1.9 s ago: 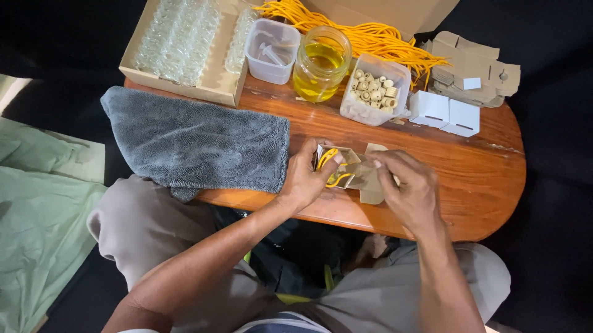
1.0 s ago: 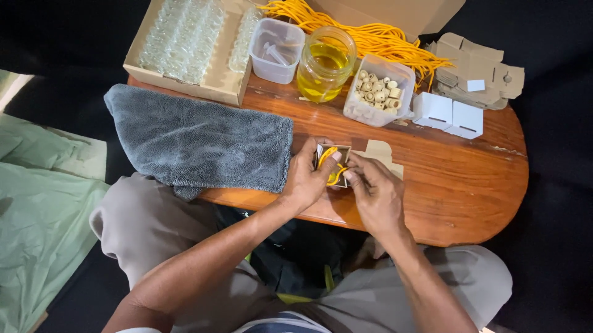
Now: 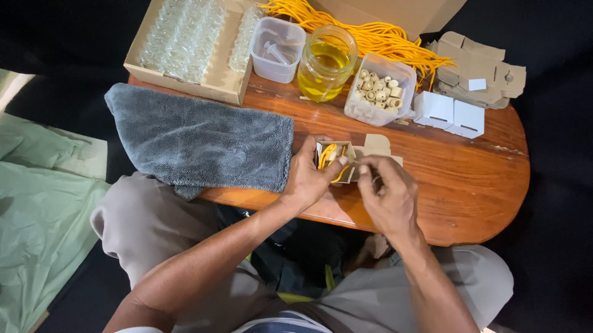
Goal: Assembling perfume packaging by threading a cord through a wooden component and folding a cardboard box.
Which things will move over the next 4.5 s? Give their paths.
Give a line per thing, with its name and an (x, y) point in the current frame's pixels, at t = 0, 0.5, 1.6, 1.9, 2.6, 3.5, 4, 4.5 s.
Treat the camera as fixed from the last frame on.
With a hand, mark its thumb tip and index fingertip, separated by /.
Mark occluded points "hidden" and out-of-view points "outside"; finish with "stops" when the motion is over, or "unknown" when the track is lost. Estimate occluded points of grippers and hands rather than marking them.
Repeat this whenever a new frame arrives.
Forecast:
left hand: (343, 159)/(329, 140) (341, 157)/(329, 140) (341, 160)/(330, 141) (343, 161)/(332, 143) (344, 169)/(338, 147) stops
right hand: (365, 167)/(360, 162) (348, 172)/(347, 166) (387, 168)/(392, 145) (378, 174)/(386, 142) (341, 199)/(359, 140) (344, 193)/(364, 145) (348, 194)/(370, 146) (345, 194)/(369, 146)

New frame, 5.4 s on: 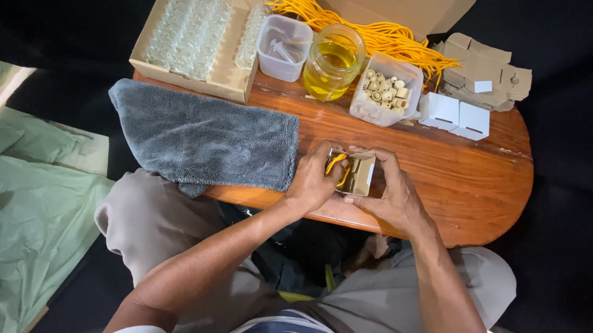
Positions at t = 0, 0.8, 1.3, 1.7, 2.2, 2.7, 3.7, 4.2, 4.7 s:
small white cardboard box: (352, 172) (353, 170) (347, 173) (351, 168) (340, 168) (340, 171) (337, 171) (349, 176) (349, 173)
looped yellow cord: (337, 166) (338, 166) (338, 165) (345, 172) (334, 176) (336, 179) hidden hidden hidden
left hand: (343, 162)/(341, 150) (344, 164)/(343, 150) (343, 166)/(345, 151) (343, 157)/(353, 143) (333, 149)/(351, 142) (327, 146)/(348, 146) (352, 170)/(349, 147) (347, 156)/(350, 150) (344, 152)/(351, 164)
right hand: (343, 201)/(365, 150) (352, 195)/(371, 145) (341, 199)/(356, 150) (343, 194)/(363, 147) (325, 192)/(353, 142) (327, 193)/(338, 157) (324, 192)/(345, 143) (335, 191)/(347, 148) (335, 194)/(347, 150)

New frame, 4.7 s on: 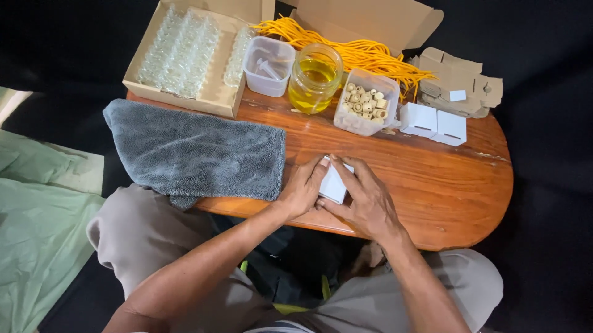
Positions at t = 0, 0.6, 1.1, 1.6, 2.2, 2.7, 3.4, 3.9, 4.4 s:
small white cardboard box: (335, 180) (347, 171) (342, 180) (339, 178) (334, 181) (335, 186) (337, 172) (339, 168) (369, 164)
left hand: (328, 161)/(337, 172) (344, 178)/(340, 160) (339, 172)/(337, 161) (336, 167)/(331, 168) (336, 157)/(327, 165) (334, 160)/(335, 185) (334, 162)/(330, 152) (335, 167)/(328, 150) (326, 160)/(329, 151)
right hand: (323, 202)/(332, 158) (349, 181)/(356, 162) (354, 169)/(344, 161) (326, 194)/(340, 159) (324, 199)/(333, 161) (324, 198)/(330, 174) (337, 185)/(342, 161) (348, 172)/(356, 146) (383, 163)/(381, 159)

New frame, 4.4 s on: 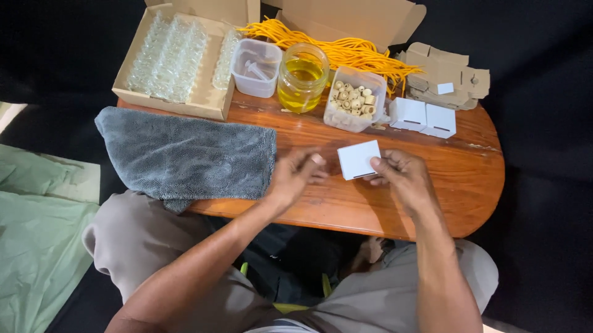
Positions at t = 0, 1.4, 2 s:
small white cardboard box: (359, 160) (460, 107) (474, 130)
left hand: (317, 158)/(320, 148) (334, 182)/(337, 170) (333, 184)/(337, 168)
right hand: (373, 158)/(371, 155) (474, 109)/(471, 108) (491, 129)/(485, 134)

